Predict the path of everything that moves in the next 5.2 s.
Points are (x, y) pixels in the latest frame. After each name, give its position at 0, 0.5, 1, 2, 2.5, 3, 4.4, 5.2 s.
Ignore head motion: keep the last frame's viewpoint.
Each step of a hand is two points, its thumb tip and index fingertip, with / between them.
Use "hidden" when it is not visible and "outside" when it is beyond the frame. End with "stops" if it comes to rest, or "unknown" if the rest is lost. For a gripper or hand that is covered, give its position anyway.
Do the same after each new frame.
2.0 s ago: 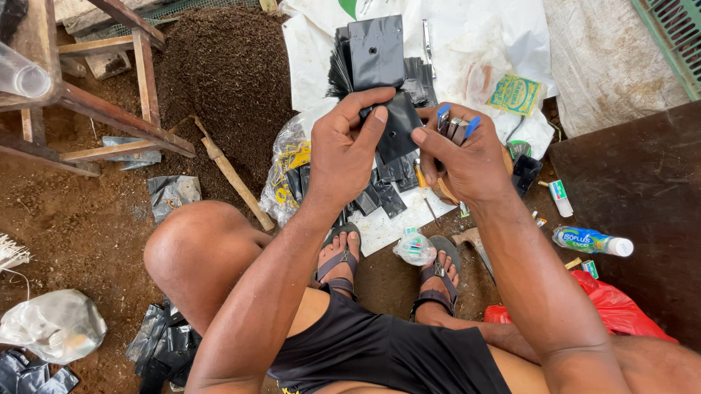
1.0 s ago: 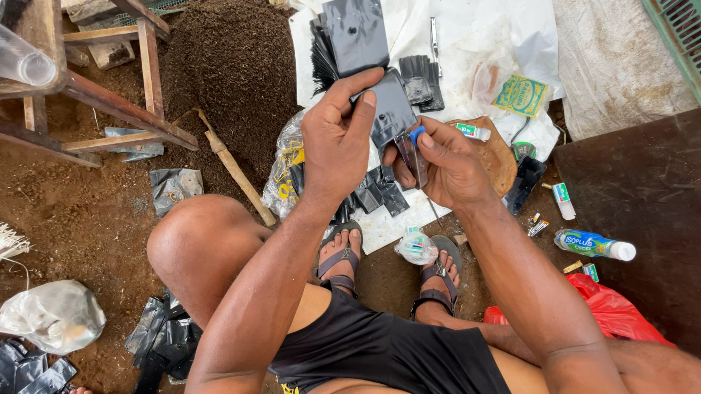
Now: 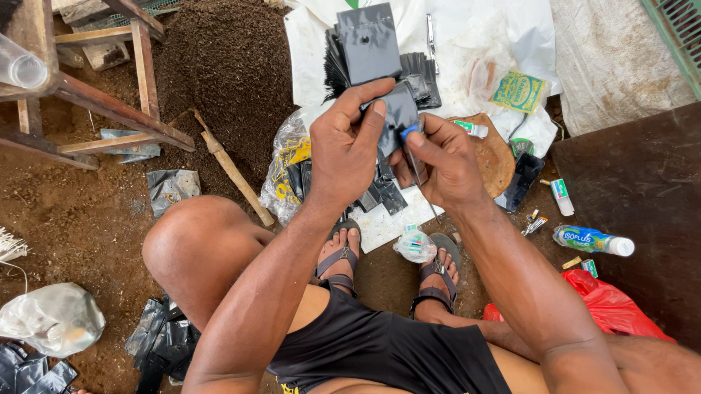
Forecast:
stack of black plastic seedling bags: (378, 77) (376, 75) (375, 75) (381, 75) (380, 74) (391, 91) (359, 73) (379, 77)
metal hole punch with blue tips: (412, 153) (421, 146) (422, 143) (403, 159) (451, 135) (462, 120) (415, 153) (416, 149)
left hand: (381, 103)/(389, 84) (378, 103)/(387, 83) (379, 104)/(388, 84) (387, 108)/(393, 84) (383, 104)/(392, 76) (379, 114)/(398, 93) (348, 117)/(367, 74) (363, 121)/(388, 86)
right hand: (418, 135)/(402, 133) (433, 124)/(415, 122) (433, 125)/(418, 123) (406, 142)/(393, 143) (419, 136)/(408, 106) (418, 130)/(436, 126) (427, 135)/(406, 131) (424, 136)/(404, 129)

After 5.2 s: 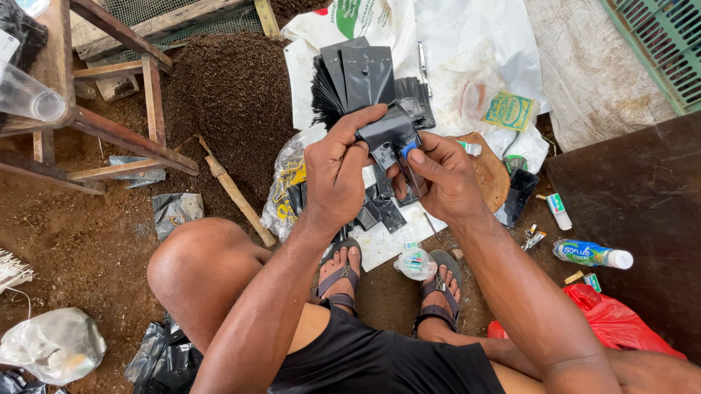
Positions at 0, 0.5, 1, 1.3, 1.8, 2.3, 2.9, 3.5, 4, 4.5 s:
stack of black plastic seedling bags: (370, 101) (370, 102) (370, 103) (371, 104) (370, 104) (371, 105) (370, 100) (375, 104) (384, 115) (383, 115)
metal hole punch with blue tips: (409, 166) (410, 167) (407, 168) (407, 167) (423, 161) (420, 158) (402, 174) (399, 175) (443, 138) (455, 141)
left hand: (358, 141)/(380, 109) (357, 142)/(379, 111) (358, 143)/(380, 112) (360, 143)/(382, 112) (356, 144)/(379, 112) (358, 144)/(381, 114) (358, 140)/(381, 106) (361, 145)/(383, 113) (375, 140)/(357, 90) (373, 133)/(387, 117)
right hand: (416, 154)/(397, 148) (416, 153)/(397, 148) (414, 154)/(397, 151) (411, 155)/(399, 152) (433, 144)/(412, 137) (427, 144)/(413, 144) (412, 160)/(400, 164) (402, 166)/(393, 164) (421, 148)/(411, 111) (409, 144)/(420, 145)

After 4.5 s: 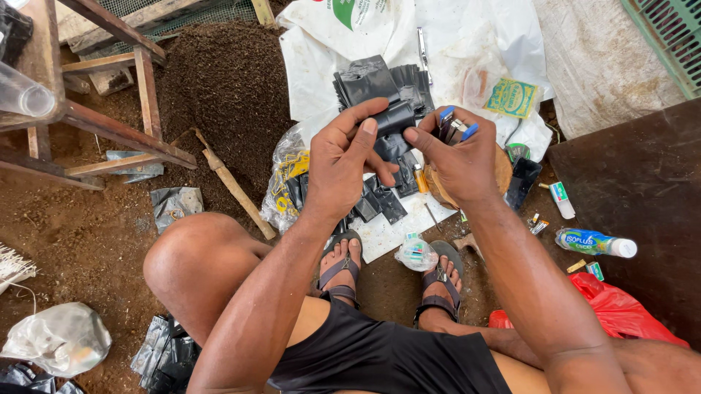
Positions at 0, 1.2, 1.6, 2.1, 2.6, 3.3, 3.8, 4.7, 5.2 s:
stack of black plastic seedling bags: (380, 104) (373, 119) (399, 123) (398, 125) (390, 125) (401, 126) (399, 129) (395, 139) (396, 145)
metal hole punch with blue tips: (455, 129) (420, 169) (434, 157) (457, 147) (432, 161) (432, 142) (431, 141) (431, 140) (425, 154)
left hand: (370, 123)/(384, 106) (372, 128)/(382, 111) (403, 169)/(395, 103) (396, 176)/(401, 102) (388, 172)/(399, 97) (394, 140)/(395, 141) (389, 141)/(381, 149) (385, 140)/(375, 140) (385, 134)/(378, 130)
right hand: (407, 134)/(419, 134) (411, 163)/(395, 137) (416, 159)/(420, 155) (414, 159)/(425, 156) (406, 162)/(414, 149) (405, 135)/(416, 133) (401, 138)/(409, 136) (404, 141)/(403, 115) (405, 149)/(404, 135)

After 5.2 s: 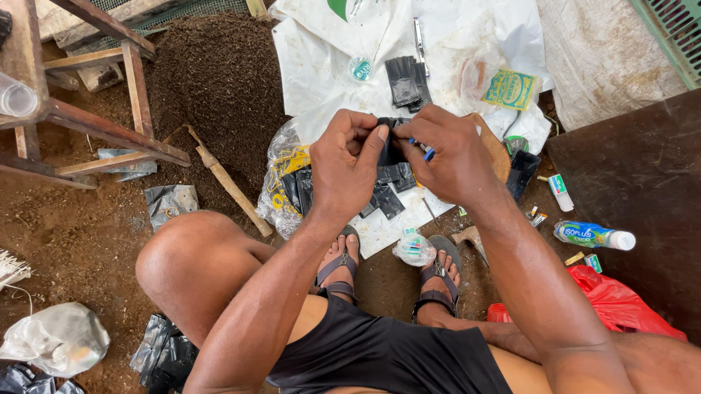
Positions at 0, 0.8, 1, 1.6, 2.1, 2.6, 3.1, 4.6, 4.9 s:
metal hole punch with blue tips: (422, 149) (432, 140) (435, 142) (426, 138) (435, 141) (427, 140) (425, 152) (426, 144) (428, 142)
left hand: (382, 129)/(374, 125) (383, 137)/(372, 119) (387, 140)/(378, 122) (384, 134)/(382, 133) (386, 137)/(375, 145) (381, 132)/(372, 143) (378, 125)/(371, 135) (381, 135)/(377, 120) (392, 142)/(387, 128)
right hand: (402, 144)/(400, 130) (389, 159)/(402, 131) (391, 155)/(401, 135) (388, 160)/(403, 131) (396, 136)/(407, 137) (397, 130)/(407, 132) (394, 144)/(388, 123) (387, 148)/(401, 138) (398, 138)/(408, 137)

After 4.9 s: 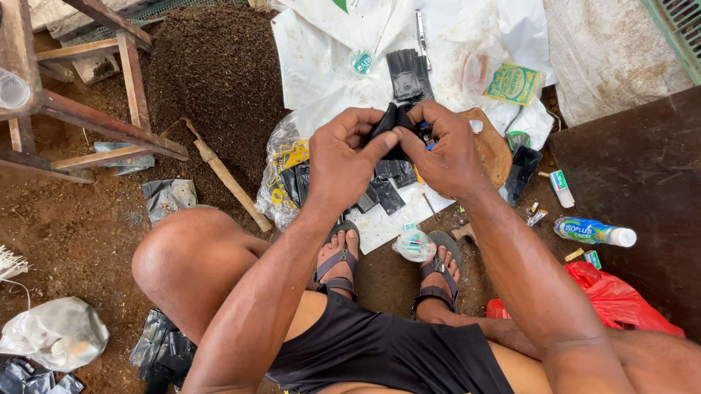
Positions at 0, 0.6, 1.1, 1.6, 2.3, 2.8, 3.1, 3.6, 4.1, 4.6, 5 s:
stack of black plastic seedling bags: (392, 123) (394, 122) (392, 124) (392, 128) (397, 123) (396, 125) (397, 121) (394, 127) (390, 128) (395, 142) (395, 152)
metal hole punch with blue tips: (428, 137) (434, 133) (429, 140) (433, 134) (434, 136) (431, 130) (438, 120) (430, 136) (422, 151) (430, 148) (431, 147)
left hand: (392, 137)/(387, 122) (381, 130)/(379, 111) (376, 124)/(379, 118) (380, 130)/(381, 121) (399, 137)/(389, 129) (384, 126)/(377, 132) (374, 124)/(362, 113) (379, 123)/(365, 106) (386, 144)/(377, 95) (385, 149)/(381, 84) (387, 152)/(387, 77)
right hand: (397, 133)/(408, 132) (404, 119)/(415, 123) (384, 143)/(401, 121) (397, 129)/(405, 134) (402, 124)/(409, 129) (403, 121)/(408, 125) (414, 117)/(423, 98) (399, 128)/(397, 115) (399, 135)/(399, 124) (408, 144)/(414, 138) (412, 148)/(417, 141)

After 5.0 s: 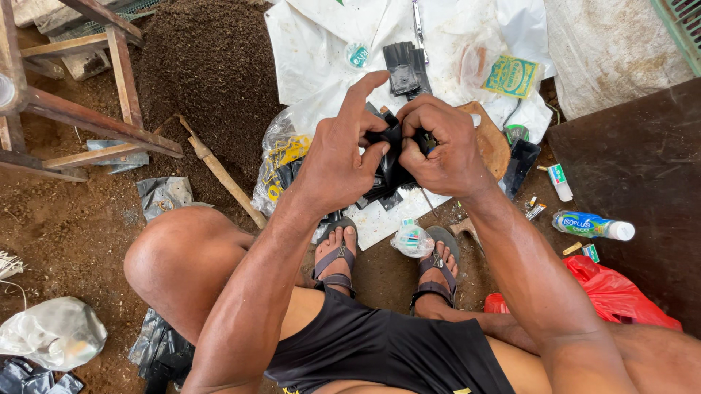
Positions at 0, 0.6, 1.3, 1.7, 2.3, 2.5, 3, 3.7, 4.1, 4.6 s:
stack of black plastic seedling bags: (391, 148) (393, 132) (368, 104) (379, 114) (382, 125) (389, 115) (386, 122) (387, 120) stops
metal hole punch with blue tips: (428, 142) (451, 116) (442, 134) (443, 113) hidden hidden hidden hidden hidden hidden
left hand: (384, 147)/(383, 71) (372, 124)/(364, 81) (332, 91)/(329, 69) (351, 110)/(346, 87) (373, 124)/(378, 129) (370, 126)/(380, 129) (377, 129)/(383, 126) (384, 126)/(382, 124) (380, 127)/(377, 133) (380, 126)/(376, 131)
right hand: (409, 143)/(414, 135) (431, 119)/(430, 121) (444, 82)/(426, 99) (413, 106)/(424, 104) (397, 130)/(394, 119) (382, 139)/(397, 118) (394, 120)/(396, 119) (397, 120)/(404, 118) (399, 114)/(404, 118) (402, 110)/(401, 116)

